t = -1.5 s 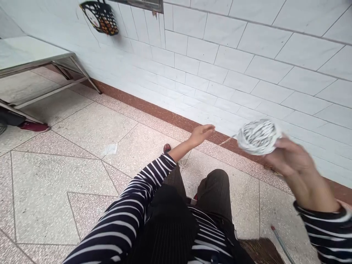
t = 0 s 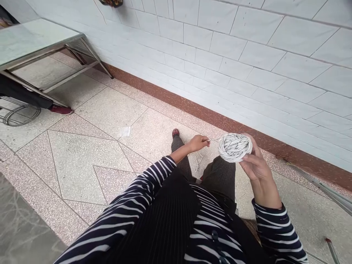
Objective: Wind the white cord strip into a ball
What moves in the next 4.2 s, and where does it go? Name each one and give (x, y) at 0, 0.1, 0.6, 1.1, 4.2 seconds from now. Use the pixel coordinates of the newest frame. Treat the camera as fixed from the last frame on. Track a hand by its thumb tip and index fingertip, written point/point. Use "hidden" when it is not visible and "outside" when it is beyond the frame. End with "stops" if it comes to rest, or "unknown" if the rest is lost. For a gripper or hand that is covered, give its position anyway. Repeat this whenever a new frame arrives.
ball of white cord: (235, 147) (235, 147) (242, 140) (243, 124) (237, 158)
left hand: (207, 143)/(209, 147) (206, 144)/(209, 148) (209, 144)/(211, 149) (211, 159)/(211, 163) (209, 132)/(208, 131)
right hand: (240, 155)/(244, 135) (239, 156)/(245, 135) (239, 153)/(255, 131) (235, 130)/(251, 117) (247, 160)/(248, 144)

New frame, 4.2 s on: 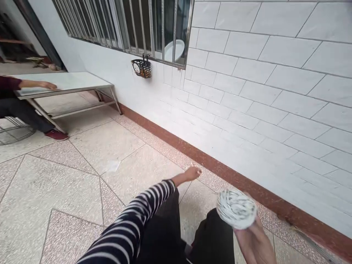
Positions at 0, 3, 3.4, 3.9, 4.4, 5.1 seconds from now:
ball of white cord: (237, 209) (279, 236) (239, 205) (245, 215) (245, 212) (212, 191)
left hand: (207, 174)/(207, 173) (209, 148)/(209, 148) (225, 193)/(228, 193) (211, 188)/(212, 194) (204, 187)/(207, 191) (205, 199)/(202, 208)
right hand: (247, 211)/(246, 192) (270, 252)/(269, 216) (246, 215)/(243, 190) (252, 226)/(249, 199) (253, 230)/(251, 197) (211, 198)/(214, 185)

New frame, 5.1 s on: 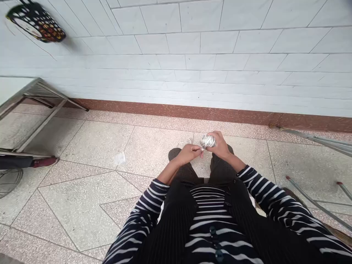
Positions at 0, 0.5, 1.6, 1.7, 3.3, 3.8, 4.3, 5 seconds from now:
ball of white cord: (207, 142) (209, 159) (222, 169) (225, 168) hidden hidden hidden (209, 168)
left hand: (202, 152)/(203, 159) (204, 151)/(201, 158) (212, 164)/(214, 166) (212, 167)/(213, 169) (181, 115)/(184, 118) (175, 109)/(178, 112) (185, 42)/(192, 46) (203, 155)/(206, 155)
right hand: (208, 147)/(207, 136) (211, 161)/(208, 150) (228, 172)/(220, 157) (231, 171)/(223, 157) unknown

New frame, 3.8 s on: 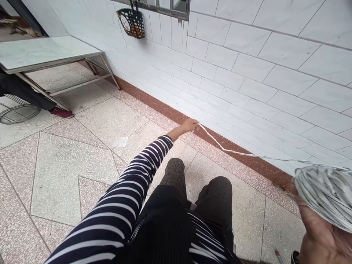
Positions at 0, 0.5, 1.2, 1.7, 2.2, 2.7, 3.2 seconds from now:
ball of white cord: hidden hidden (208, 194) (207, 202) stops
left hand: (198, 125)/(199, 128) (238, 82)/(242, 87) (208, 178)/(209, 180) (202, 188)/(205, 190) (200, 190)/(203, 190) (204, 190)/(202, 193) (203, 186)/(197, 191)

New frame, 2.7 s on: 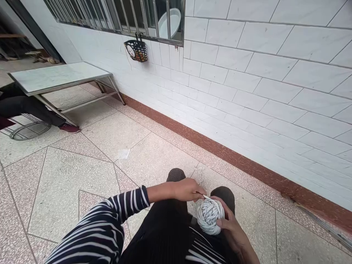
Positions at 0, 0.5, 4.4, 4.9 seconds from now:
left hand: (204, 200)/(201, 204) (201, 196)/(196, 202) (227, 100)/(240, 97) (218, 113)/(227, 109)

